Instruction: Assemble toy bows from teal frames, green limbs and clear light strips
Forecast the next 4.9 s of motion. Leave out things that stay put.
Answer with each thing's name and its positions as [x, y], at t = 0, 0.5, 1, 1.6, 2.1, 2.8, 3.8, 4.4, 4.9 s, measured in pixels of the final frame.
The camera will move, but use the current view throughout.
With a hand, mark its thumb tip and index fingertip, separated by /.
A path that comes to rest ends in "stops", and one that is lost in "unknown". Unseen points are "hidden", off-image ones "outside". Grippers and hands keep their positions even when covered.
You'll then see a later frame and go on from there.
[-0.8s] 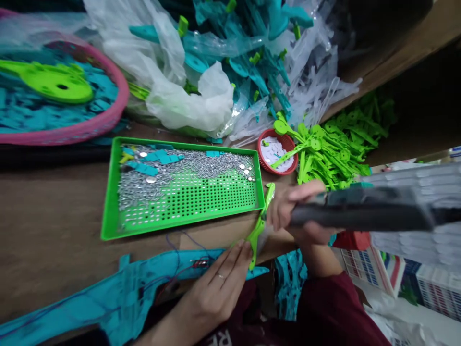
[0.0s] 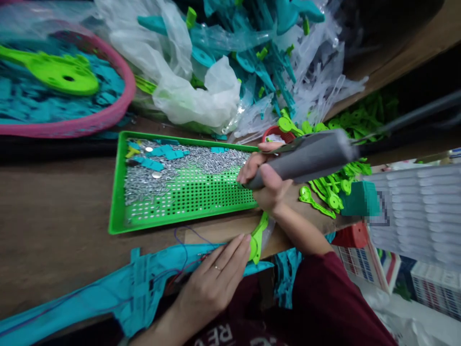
grey electric screwdriver: [303, 160] [352, 304] [336, 301] [345, 158] stops
teal bow frame with wires: [140, 284] [141, 286] [140, 281] [136, 313] [139, 327] [128, 340] [150, 291] [141, 310] [146, 298]
green limb with clear light strip: [261, 229] [267, 219] [267, 214] [272, 215] stops
left hand: [236, 267]/[251, 248] [238, 268]/[253, 249] [245, 269]/[255, 247] [151, 275]/[175, 250] [150, 282]/[176, 253] [134, 290]/[166, 262] outside [124, 321]/[131, 294] [141, 279]/[142, 262]
right hand: [264, 164]/[256, 147] [293, 303]/[288, 259] [275, 301]/[258, 270] [186, 302]/[179, 288] [161, 322]/[159, 333] outside [174, 274]/[154, 244] [214, 280]/[208, 283] [223, 271]/[216, 269]

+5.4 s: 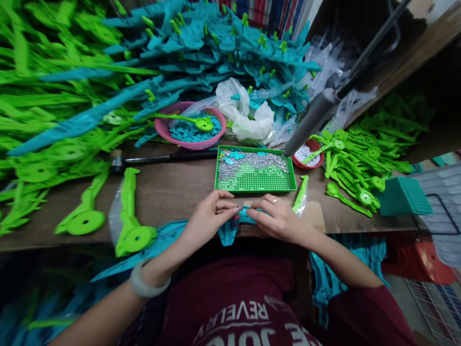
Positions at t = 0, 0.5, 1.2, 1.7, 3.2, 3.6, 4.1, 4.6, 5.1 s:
left hand: [240, 209]/[231, 200] [231, 227]/[234, 220] [232, 229]/[236, 222] [233, 233]/[239, 222] [241, 221]/[239, 224] [238, 220]/[247, 219] [240, 219]/[250, 216] stops
right hand: [254, 219]/[246, 216] [238, 212]/[239, 215] [240, 218]/[232, 213] [241, 217]/[240, 218] [249, 213]/[248, 218] [260, 211]/[257, 208] [263, 204]/[258, 193] [271, 215]/[263, 216] [270, 214]/[263, 215]

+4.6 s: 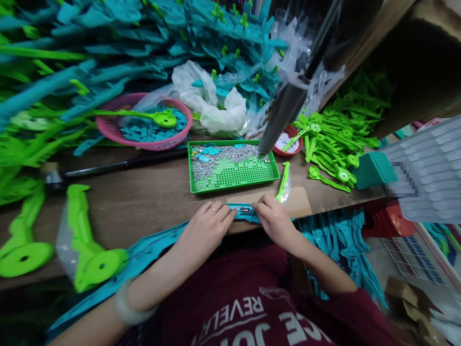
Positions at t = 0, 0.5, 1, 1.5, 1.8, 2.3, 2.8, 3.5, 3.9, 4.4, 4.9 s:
left hand: [225, 218]/[235, 211] [226, 217]/[234, 211] [226, 215]/[235, 211] [232, 218]/[236, 220] [239, 217]/[245, 208] [238, 214]/[246, 207] [239, 215]/[244, 210] [238, 216]/[244, 209] [237, 217]/[242, 209] [221, 216]/[226, 213] [224, 219]/[232, 215]
right hand: [256, 208]/[248, 210] [254, 207]/[248, 209] [245, 206]/[243, 209] [255, 204]/[254, 208] [259, 218]/[252, 216] [256, 209]/[249, 210] [258, 211]/[257, 217] [261, 217]/[256, 214] [247, 205]/[241, 202] [236, 210]/[232, 213] [236, 212]/[235, 216]

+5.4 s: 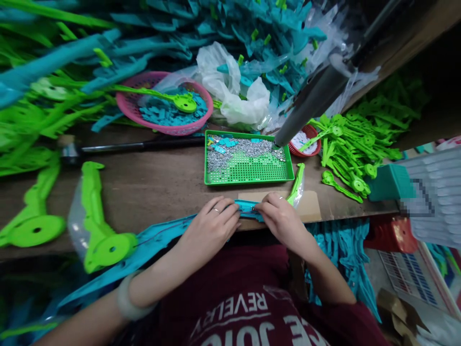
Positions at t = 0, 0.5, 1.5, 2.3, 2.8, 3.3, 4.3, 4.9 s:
left hand: [238, 218]/[239, 216] [237, 226]/[249, 220] [239, 227]/[247, 223] [252, 225]/[261, 215] [250, 222]/[258, 216] [251, 219]/[257, 218] [253, 217]/[258, 217] [256, 216]/[259, 218]
right hand: [259, 210]/[252, 213] [265, 220]/[260, 224] [264, 219]/[256, 215] [269, 218]/[266, 219] [266, 206]/[265, 213] [263, 209]/[266, 210] [269, 210]/[268, 213] [267, 228]/[263, 218]

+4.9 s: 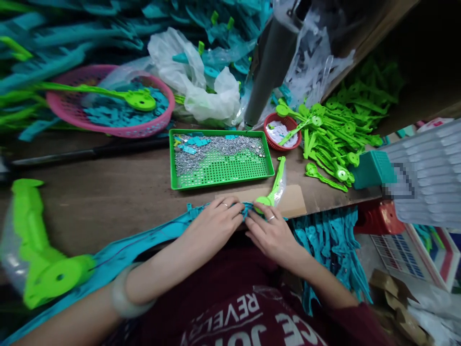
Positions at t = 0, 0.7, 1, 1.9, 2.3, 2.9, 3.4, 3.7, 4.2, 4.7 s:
green limb with clear light strip: [275, 187] [279, 182] [276, 188] [276, 188] [276, 188] [276, 188] [267, 177] [258, 179] stops
left hand: [235, 219]/[239, 220] [235, 219]/[239, 220] [236, 219]/[240, 221] [235, 223]/[240, 222] [236, 222]/[239, 222] [182, 240]/[196, 233] [223, 243]/[234, 231] [241, 239]/[251, 226] [238, 239]/[249, 225] [237, 238]/[249, 225]
right hand: [246, 231]/[242, 220] [259, 215]/[252, 209] [247, 219]/[245, 221] [238, 241]/[237, 222] [241, 238]/[239, 227] [249, 237]/[245, 224] [242, 201]/[240, 204] [247, 211]/[249, 211] [244, 211]/[245, 213] [255, 220]/[246, 216]

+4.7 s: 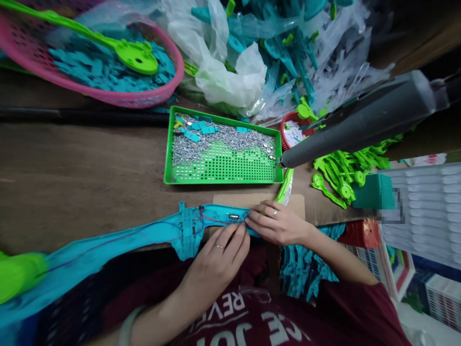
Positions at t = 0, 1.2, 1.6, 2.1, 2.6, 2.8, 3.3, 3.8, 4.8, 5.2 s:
left hand: [235, 249]/[249, 234] [239, 244]/[248, 234] [214, 256]/[226, 243] [202, 237]/[208, 222] [203, 238]/[211, 228] [202, 236]/[207, 236] [199, 238]/[209, 236] [195, 241]/[212, 234] [197, 244]/[211, 234] [197, 240]/[208, 236]
right hand: [256, 230]/[246, 223] [257, 232]/[245, 223] [209, 224]/[215, 217] [218, 218]/[219, 217] [222, 218]/[220, 223] [224, 216]/[221, 220] [224, 214]/[222, 219] [222, 220]/[215, 221] [224, 218]/[214, 220] [223, 221]/[212, 219]

